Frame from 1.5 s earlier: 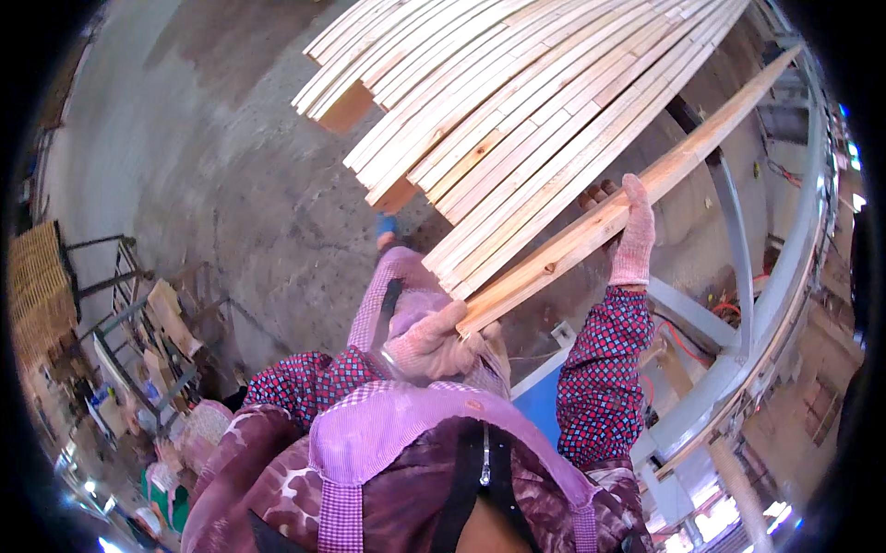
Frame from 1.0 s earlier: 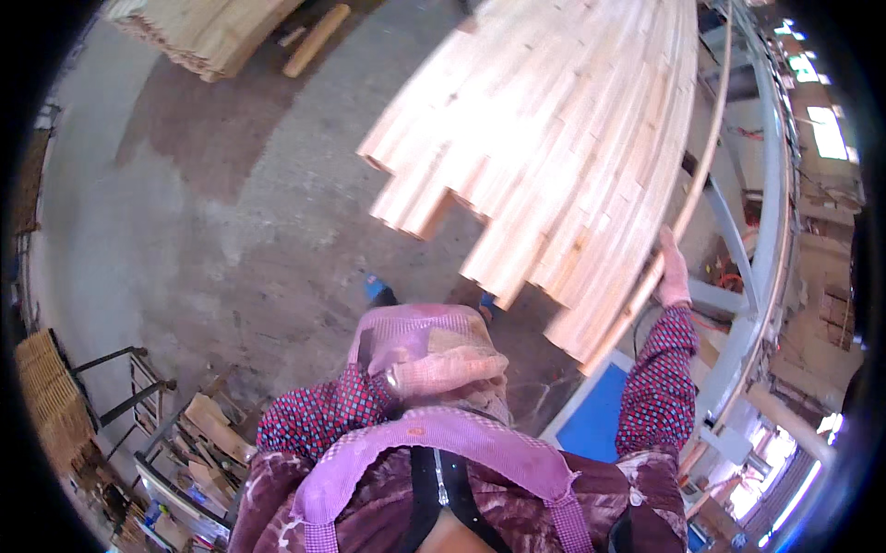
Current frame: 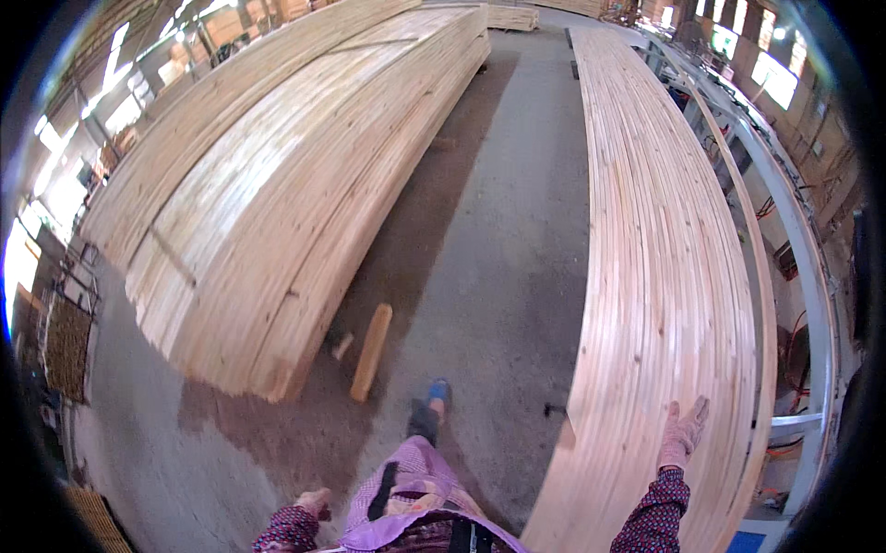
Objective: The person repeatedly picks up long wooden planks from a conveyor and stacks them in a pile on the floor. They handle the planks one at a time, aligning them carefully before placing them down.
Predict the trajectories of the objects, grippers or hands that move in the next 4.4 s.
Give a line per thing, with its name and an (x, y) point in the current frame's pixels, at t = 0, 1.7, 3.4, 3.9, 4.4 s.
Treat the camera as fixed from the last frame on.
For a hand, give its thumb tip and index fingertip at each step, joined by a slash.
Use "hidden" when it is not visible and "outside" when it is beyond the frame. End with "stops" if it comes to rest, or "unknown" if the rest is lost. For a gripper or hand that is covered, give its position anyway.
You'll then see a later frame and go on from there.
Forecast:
long wooden plank: (763, 283) (763, 283) (763, 283) (763, 283) (622, 44)
left hand: (326, 491)/(328, 502) (483, 86)/(481, 85) (530, 32)/(529, 36) (598, 31)/(599, 35) (617, 40)/(617, 47)
right hand: (674, 407)/(704, 399) (546, 82)/(551, 90) (566, 34)/(567, 39) (589, 27)/(591, 31) (601, 27)/(603, 32)

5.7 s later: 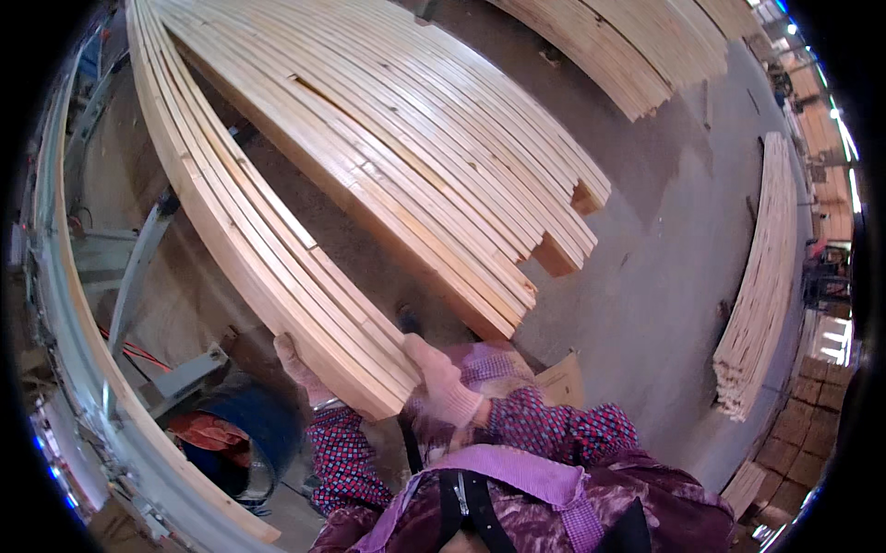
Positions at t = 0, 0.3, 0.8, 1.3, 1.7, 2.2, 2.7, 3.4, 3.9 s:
bundle of long wooden planks: (242, 228) (209, 192) outside outside outside outside outside stops
left hand: (280, 340)/(302, 306) (231, 351)/(251, 312) (550, 49)/(533, 56) (670, 31)/(655, 36) (710, 21)/(699, 24) (730, 25)/(722, 22) (737, 13)/(732, 13) (725, 32)/(719, 30) (724, 42)/(713, 37)
right hand: (404, 367)/(397, 350) (381, 379)/(360, 384) (652, 177)/(621, 202) (697, 94)/(679, 94) (726, 67)/(717, 69) (725, 59)/(712, 52) (744, 43)/(736, 39) (736, 57)/(732, 56) (751, 69)/(754, 76)

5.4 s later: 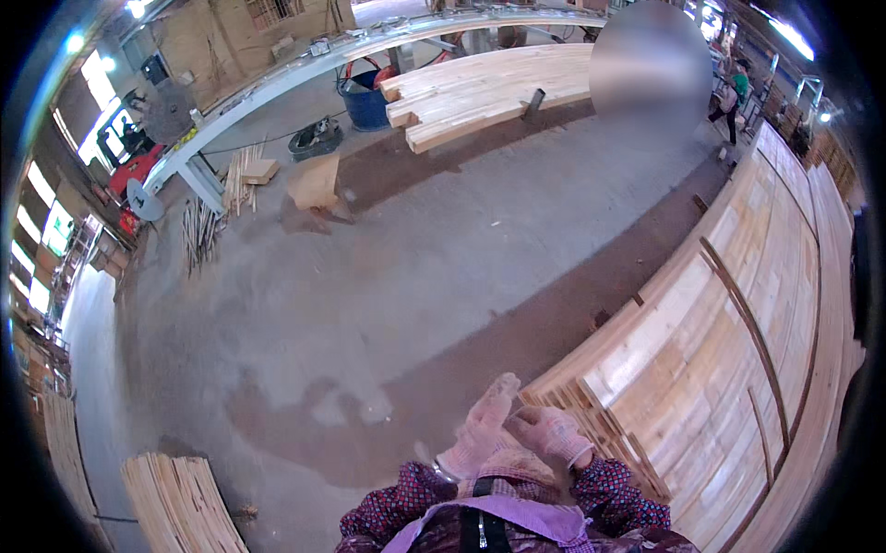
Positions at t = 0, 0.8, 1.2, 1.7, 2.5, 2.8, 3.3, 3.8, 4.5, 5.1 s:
bundle of long wooden planks: (491, 64) (491, 64) (491, 64) (478, 90) (462, 74) (471, 66) (500, 81) (507, 101) (516, 92) (548, 115)
left hand: (503, 400)/(512, 377) (359, 213)/(365, 208) (352, 105)/(359, 105) (399, 94)/(405, 95) (407, 58)/(417, 66) (411, 53)/(422, 62) (437, 63)/(446, 75) (446, 79)/(451, 93) (440, 64)/(447, 80) (470, 75)/(478, 91)
right hand: (513, 422)/(516, 422) (395, 179)/(397, 190) (378, 120)/(379, 128) (395, 117)/(399, 122) (375, 74)/(375, 88) (369, 70)/(376, 85) (395, 79)/(396, 90) (408, 97)/(405, 105) (401, 79)/(403, 91) (424, 97)/(427, 104)

